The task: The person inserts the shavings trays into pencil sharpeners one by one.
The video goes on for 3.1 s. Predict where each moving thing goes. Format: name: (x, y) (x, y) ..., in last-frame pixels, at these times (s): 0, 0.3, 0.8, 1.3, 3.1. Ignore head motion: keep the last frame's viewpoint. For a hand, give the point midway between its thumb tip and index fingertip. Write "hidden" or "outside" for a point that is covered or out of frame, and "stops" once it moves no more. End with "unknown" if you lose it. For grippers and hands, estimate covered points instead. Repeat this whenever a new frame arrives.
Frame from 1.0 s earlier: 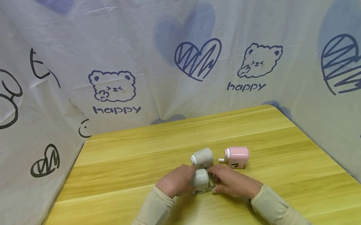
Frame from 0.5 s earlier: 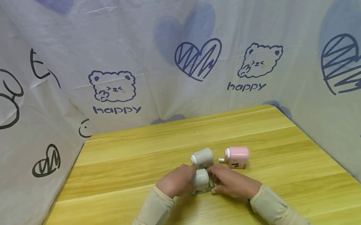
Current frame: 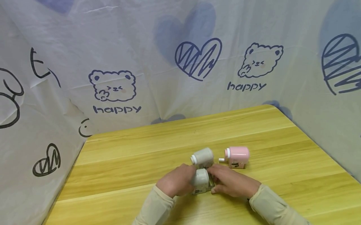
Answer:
left hand: (192, 180) (192, 179) (192, 179) (192, 179) (184, 180)

